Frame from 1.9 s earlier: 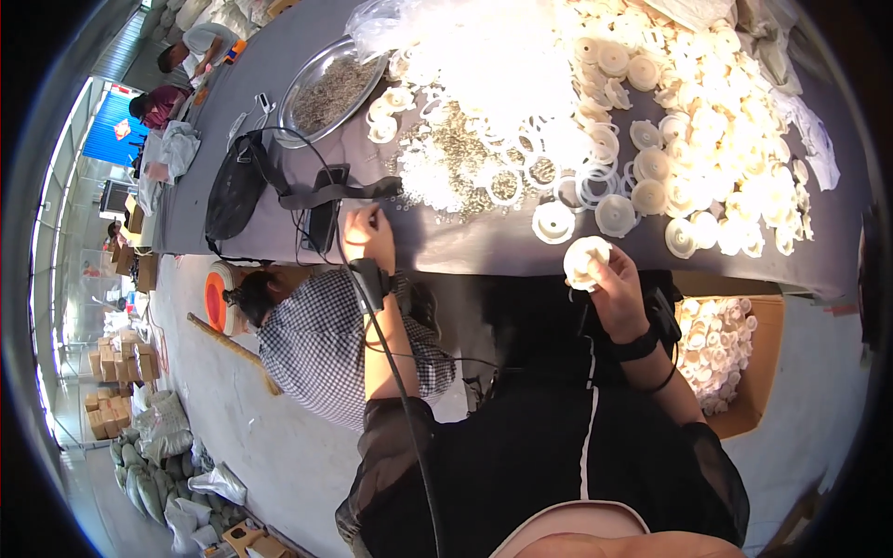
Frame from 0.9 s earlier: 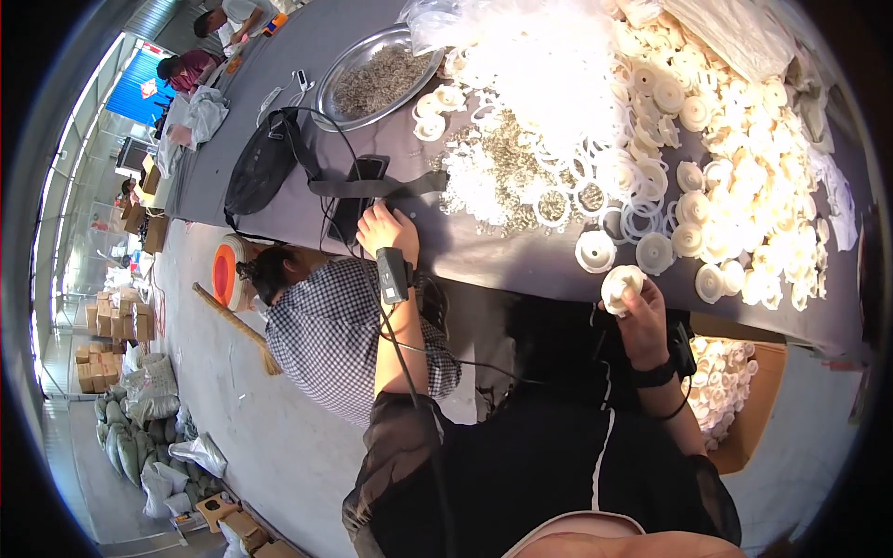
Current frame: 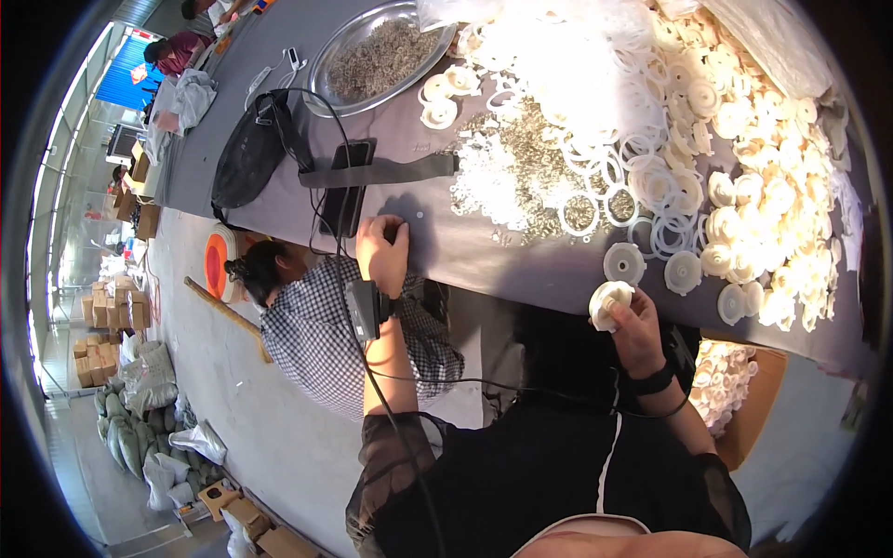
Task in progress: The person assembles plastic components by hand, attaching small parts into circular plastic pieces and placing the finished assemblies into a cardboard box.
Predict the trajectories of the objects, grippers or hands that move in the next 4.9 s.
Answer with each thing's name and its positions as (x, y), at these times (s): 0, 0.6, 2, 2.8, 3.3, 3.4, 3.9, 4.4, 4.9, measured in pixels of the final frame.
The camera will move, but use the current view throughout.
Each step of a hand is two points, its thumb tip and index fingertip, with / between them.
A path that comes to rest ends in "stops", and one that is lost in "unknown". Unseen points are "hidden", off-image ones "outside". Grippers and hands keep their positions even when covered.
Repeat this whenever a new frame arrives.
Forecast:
white round plastic cap: (610, 306) (610, 309) (612, 320) (617, 321) (620, 323) (621, 323) (624, 324) (633, 312) (632, 310)
left hand: (400, 227)/(397, 222) (424, 228)/(415, 217) (445, 258)/(448, 257) (464, 267)/(464, 254) (482, 284)/(477, 248) (482, 287)/(477, 250) (492, 296)/(482, 255) (422, 270)/(415, 248) (416, 274)/(406, 250)
right hand: (613, 303)/(605, 289) (613, 307)/(608, 288) (619, 320)/(611, 302) (621, 322)/(613, 303) (625, 326)/(613, 309) unknown

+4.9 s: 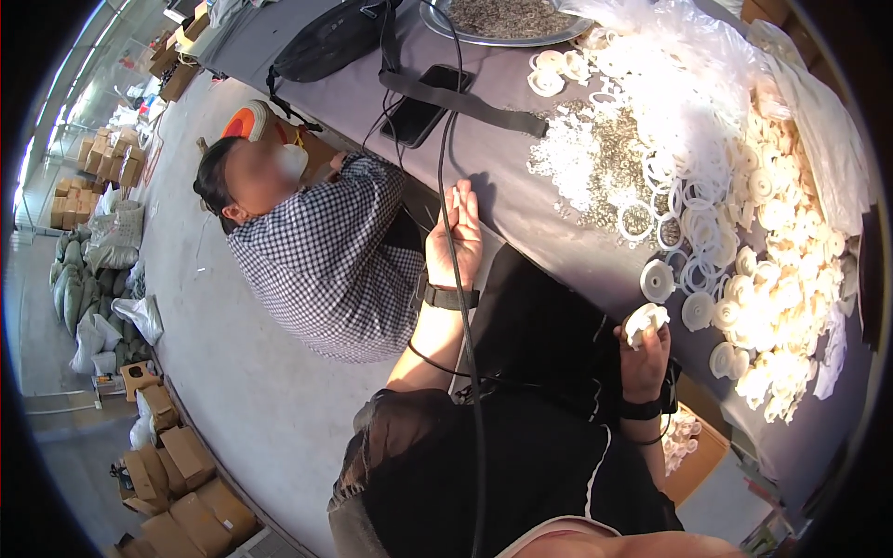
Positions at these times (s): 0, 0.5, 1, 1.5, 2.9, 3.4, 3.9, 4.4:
left hand: (453, 212)/(452, 187) (447, 210)/(448, 189) (494, 188)/(494, 174) (563, 198)/(571, 183) (572, 227)/(574, 188) (572, 221)/(577, 192) (570, 221)/(578, 192) (532, 157)/(540, 151)

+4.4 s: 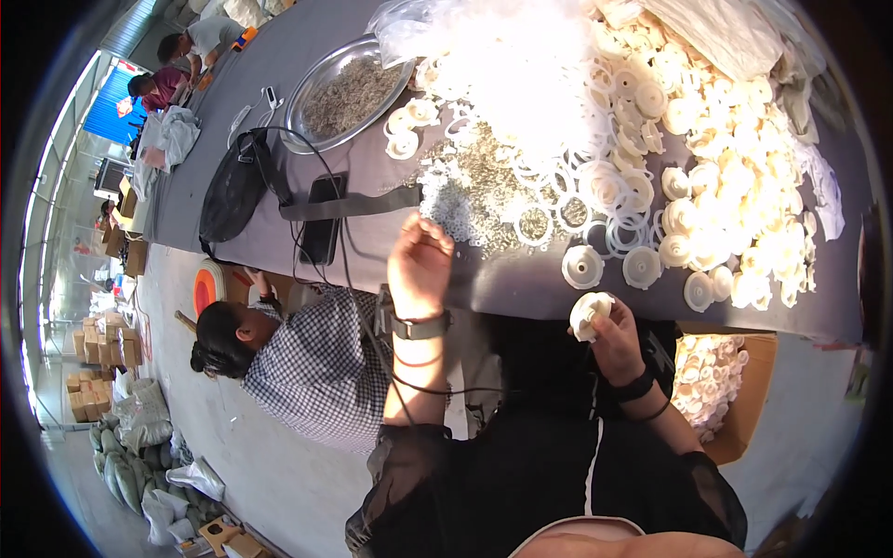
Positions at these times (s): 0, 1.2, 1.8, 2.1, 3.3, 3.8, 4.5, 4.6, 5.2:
white round plastic cap: (590, 315) (569, 314) (565, 318) (575, 316) (576, 349) (576, 354) (569, 353) (569, 359) (586, 367)
left hand: (412, 227)/(415, 219) (390, 184)/(406, 157) (384, 201)/(385, 180) (384, 275)/(376, 257) (562, 328)/(570, 319) (513, 289)/(514, 281) (561, 328)/(565, 322) (560, 331)/(568, 324) (567, 355)/(580, 347)
right hand: (594, 316)/(585, 302) (572, 315)/(565, 303) (567, 321)/(558, 302) (578, 317)/(567, 301) (582, 349)/(588, 338) (580, 352)/(591, 340) (573, 351)/(583, 337) (575, 355)/(584, 340) (591, 361)/(596, 352)

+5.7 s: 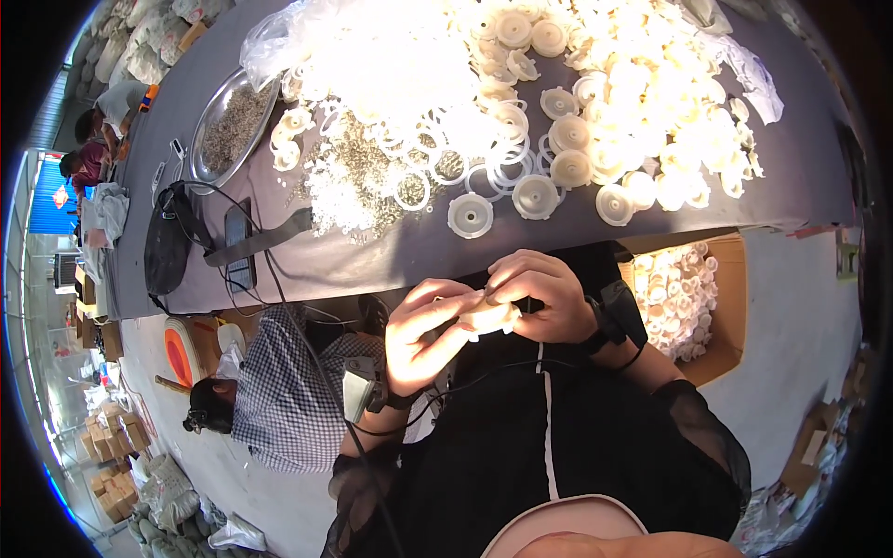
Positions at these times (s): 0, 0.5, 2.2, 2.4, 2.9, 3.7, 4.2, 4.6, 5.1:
white round plastic cap: (488, 317) (485, 324) (570, 130) stops
left hand: (472, 330)/(477, 294) (480, 343)/(475, 308) (400, 222)/(394, 214) (429, 232)/(422, 224) (409, 225)/(408, 222) (309, 209)/(307, 207) (321, 177)/(324, 170) (320, 185)/(323, 174) (327, 188)/(324, 181)
right hand: (501, 310)/(498, 299) (497, 315)/(498, 306) (554, 209)/(553, 182) (501, 242)/(493, 227) (496, 253)/(487, 244) stops

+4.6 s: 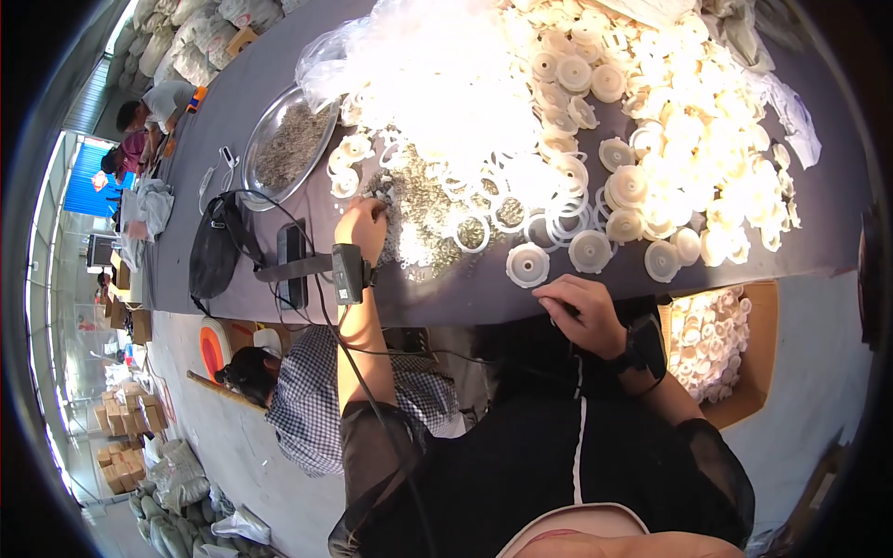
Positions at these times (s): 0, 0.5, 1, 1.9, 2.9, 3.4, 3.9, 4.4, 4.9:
small white plastic pin: hidden hidden hidden (562, 266) (553, 253) (544, 255) (541, 270) (534, 277) hidden
left hand: (380, 214)/(382, 203) (387, 217)/(384, 209) (377, 207)/(367, 191) (477, 279)/(477, 268) (514, 240)/(517, 230) (532, 266)/(536, 252) (526, 275)/(515, 244) (522, 272)/(515, 252) (526, 289)/(523, 271)
right hand: (547, 302)/(541, 295) (544, 303)/(539, 297) (546, 303)/(540, 292) (568, 271)/(566, 262) (565, 258)/(555, 247) (557, 267)/(548, 256) (557, 277)/(551, 268) (545, 286)/(541, 279) (548, 288)/(556, 261)

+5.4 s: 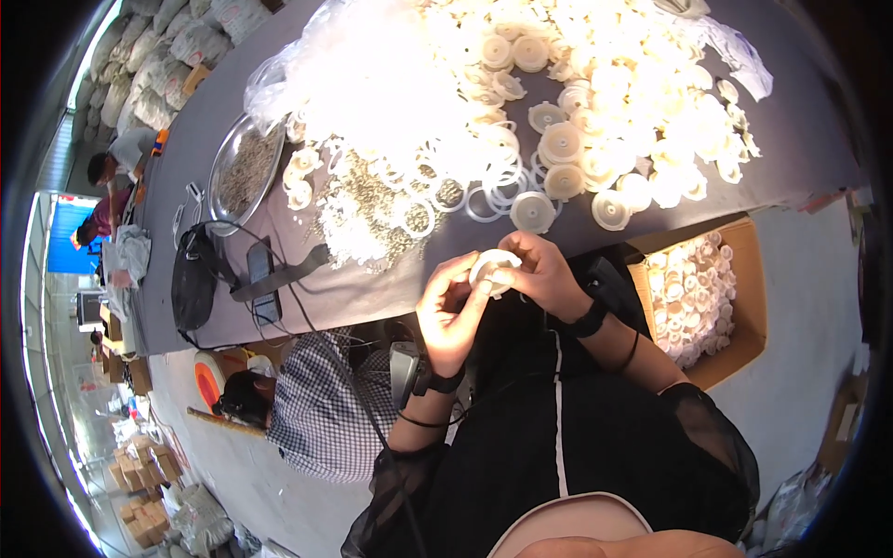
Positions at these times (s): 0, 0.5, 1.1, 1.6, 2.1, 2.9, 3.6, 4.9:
white round plastic cap: (494, 271) (511, 246) (490, 278) (482, 292) (472, 299) (479, 305) (483, 307) hidden
left hand: (482, 283)/(475, 261) (352, 275)/(349, 271) (365, 256)/(360, 257) (353, 250)/(349, 250) (461, 276)/(462, 259) (461, 288)/(466, 260) (466, 301)/(473, 271) (374, 277)/(362, 273)
right hand: (498, 273)/(492, 255) (519, 241)/(499, 236) (496, 282)/(497, 263) (490, 291)/(494, 280) (482, 294)/(484, 287) (491, 302)/(489, 292) (492, 303)/(493, 294) (564, 199)/(571, 168)

